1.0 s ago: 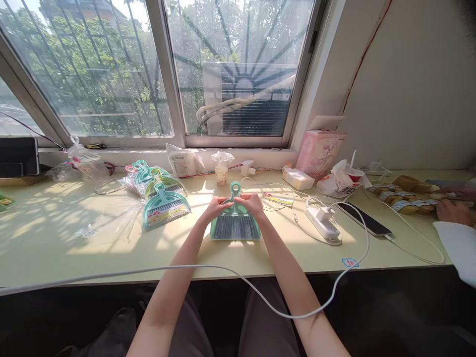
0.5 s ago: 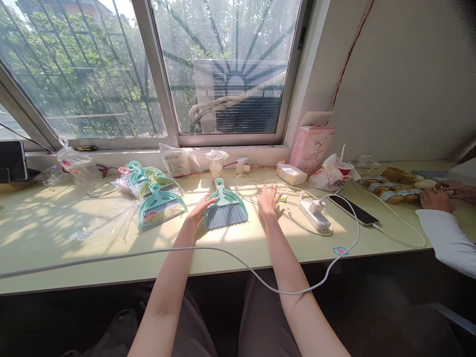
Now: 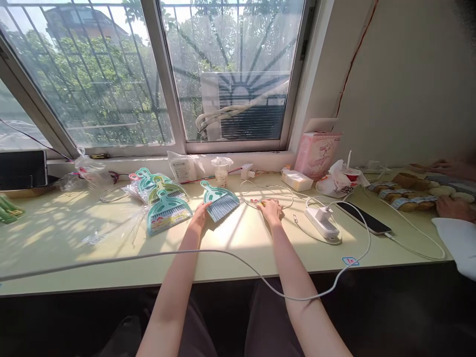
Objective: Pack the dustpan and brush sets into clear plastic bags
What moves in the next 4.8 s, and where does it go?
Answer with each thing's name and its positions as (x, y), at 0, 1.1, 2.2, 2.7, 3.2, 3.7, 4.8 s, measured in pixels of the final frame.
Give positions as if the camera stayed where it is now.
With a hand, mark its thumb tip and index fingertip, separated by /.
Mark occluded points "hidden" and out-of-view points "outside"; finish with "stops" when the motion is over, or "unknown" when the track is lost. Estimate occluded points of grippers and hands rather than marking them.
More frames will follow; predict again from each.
teal dustpan and brush set: (219, 200) (224, 199) (229, 198) (227, 198) (230, 198) (230, 199) (229, 201)
colorful label card: (264, 204) (229, 210) (233, 208) stops
left hand: (215, 201)/(212, 200) (225, 200)/(223, 196) (225, 209)/(224, 196) (224, 207)/(223, 193) (224, 206)/(222, 194) (225, 207)/(224, 194) (123, 235)/(122, 238)
right hand: (259, 205)/(261, 202) (233, 199)/(228, 193) unknown

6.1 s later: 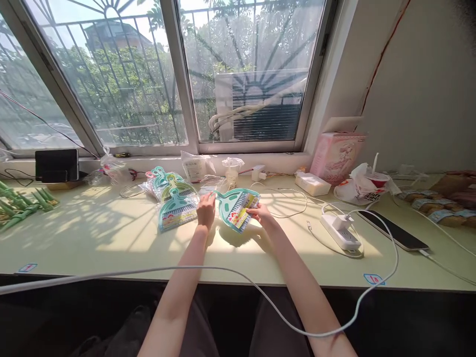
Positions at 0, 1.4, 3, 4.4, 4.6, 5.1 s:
teal dustpan and brush set: (236, 207) (235, 205) (230, 195) (243, 190) stops
colorful label card: (243, 212) (240, 211) (234, 208) (248, 199) stops
clear plastic bag: (209, 192) (219, 194) (228, 192) (243, 191) (245, 191) (246, 193)
left hand: (213, 199)/(217, 195) (223, 203)/(229, 197) (217, 193)/(235, 196) (244, 209)/(239, 198) (246, 210)/(243, 200) (245, 206)/(243, 202)
right hand: (244, 211)/(249, 204) (239, 209)/(243, 203) (239, 206)/(243, 200) (245, 203)/(249, 197) stops

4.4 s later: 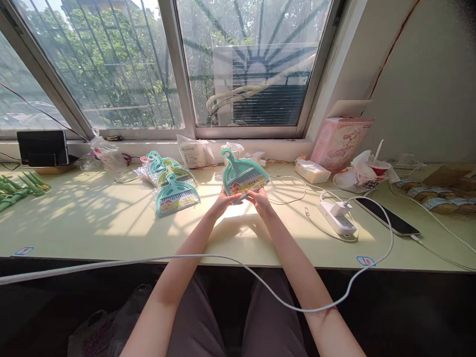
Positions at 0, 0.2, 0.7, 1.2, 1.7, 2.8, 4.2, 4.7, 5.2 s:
teal dustpan and brush set: (242, 177) (244, 176) (246, 179) (241, 177) (232, 187) (242, 185) hidden (108, 208) (108, 208)
colorful label card: (247, 185) (249, 185) (250, 187) (245, 187) (234, 194) (242, 193) hidden (112, 212) (112, 212)
clear plastic bag: (242, 177) (244, 176) (246, 179) (241, 179) (232, 190) (242, 187) hidden (109, 210) (109, 210)
teal dustpan: (176, 196) (176, 196) (176, 196) (176, 196) (176, 196) (176, 196) (176, 196) (174, 193) (237, 173)
small teal brush: (176, 194) (176, 194) (176, 194) (176, 194) (176, 194) (176, 194) (176, 194) (173, 191) (237, 173)
colorful label card: (179, 203) (179, 203) (179, 203) (179, 203) (179, 203) (179, 203) (179, 203) (177, 201) (237, 187)
left hand: (243, 195)/(237, 184) (245, 196)/(242, 186) (244, 192)/(242, 188) (239, 191)/(237, 187) (224, 194)/(223, 191) (236, 197)/(234, 192) unknown
right hand: (244, 189)/(248, 183) (246, 187)/(251, 182) (247, 187)/(252, 183) (248, 184)/(248, 183) (249, 191)/(246, 191) (256, 187)/(256, 185) (250, 184)/(245, 192) (248, 185)/(243, 193) (235, 197)/(230, 192)

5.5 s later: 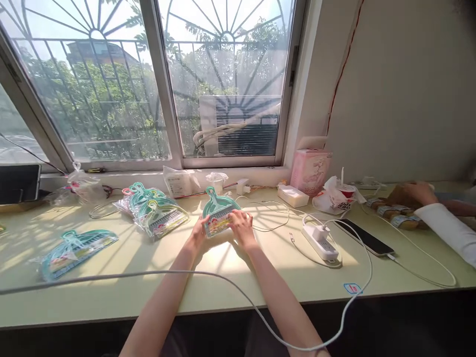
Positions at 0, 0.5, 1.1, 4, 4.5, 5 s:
teal dustpan: (220, 212) (218, 211) (216, 209) (213, 234) (197, 219) (203, 219)
small teal brush: (220, 211) (218, 210) (216, 208) hidden (249, 245) (244, 241)
colorful label card: (222, 224) (221, 221) (220, 218) (280, 211) stops
right hand: (230, 223)/(227, 218) (226, 230)/(224, 233) (227, 216)/(230, 219) unknown

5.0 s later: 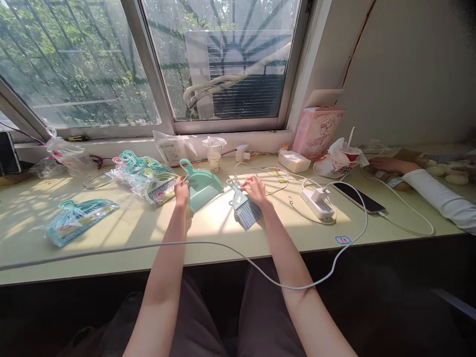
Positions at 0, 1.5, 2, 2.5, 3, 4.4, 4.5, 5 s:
teal dustpan: (202, 186) hidden (223, 189) (221, 192) (219, 192) (217, 186) (218, 184) (215, 177)
small teal brush: (244, 205) hidden (222, 189) (221, 191) (218, 190) (217, 184) (217, 182) (214, 175)
colorful label card: (278, 177) (279, 176) (273, 174) (266, 172) (220, 195) (221, 195) (221, 194) (219, 184)
right hand: (241, 186)/(242, 190) (264, 176)/(260, 173) unknown

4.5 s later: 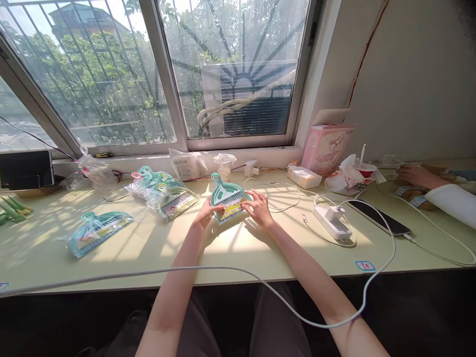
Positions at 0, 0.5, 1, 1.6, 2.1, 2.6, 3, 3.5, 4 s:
teal dustpan: (228, 199) (226, 192) (236, 194) (239, 194) (246, 191) (245, 196) (236, 204) (234, 202) (235, 198)
small teal brush: (228, 197) (225, 190) (235, 192) (238, 193) (245, 190) (244, 195) (235, 204) (234, 201) (234, 196)
colorful label card: (232, 209) (232, 199) (243, 201) (246, 201) (252, 196) (253, 200) (245, 206) (243, 206) (240, 205)
clear plastic bag: (159, 198) (159, 198) (159, 198) (158, 200) (203, 201) (211, 200) (203, 193) (208, 191) (219, 189)
left hand: (226, 207)/(221, 191) (224, 201)/(218, 190) (224, 198)/(218, 188) (166, 206)/(168, 202) (199, 204)/(205, 203) (214, 208)/(216, 209) (200, 198)/(203, 198) (210, 198)/(214, 198) (220, 200)/(226, 198)
right hand: (243, 205)/(240, 207) (235, 203)/(237, 201) (240, 205)/(246, 199) (244, 204)/(249, 199) (250, 200)/(254, 193) (254, 202)/(255, 194) (248, 209)/(248, 201) (242, 209)/(246, 200) (237, 206)/(242, 199)

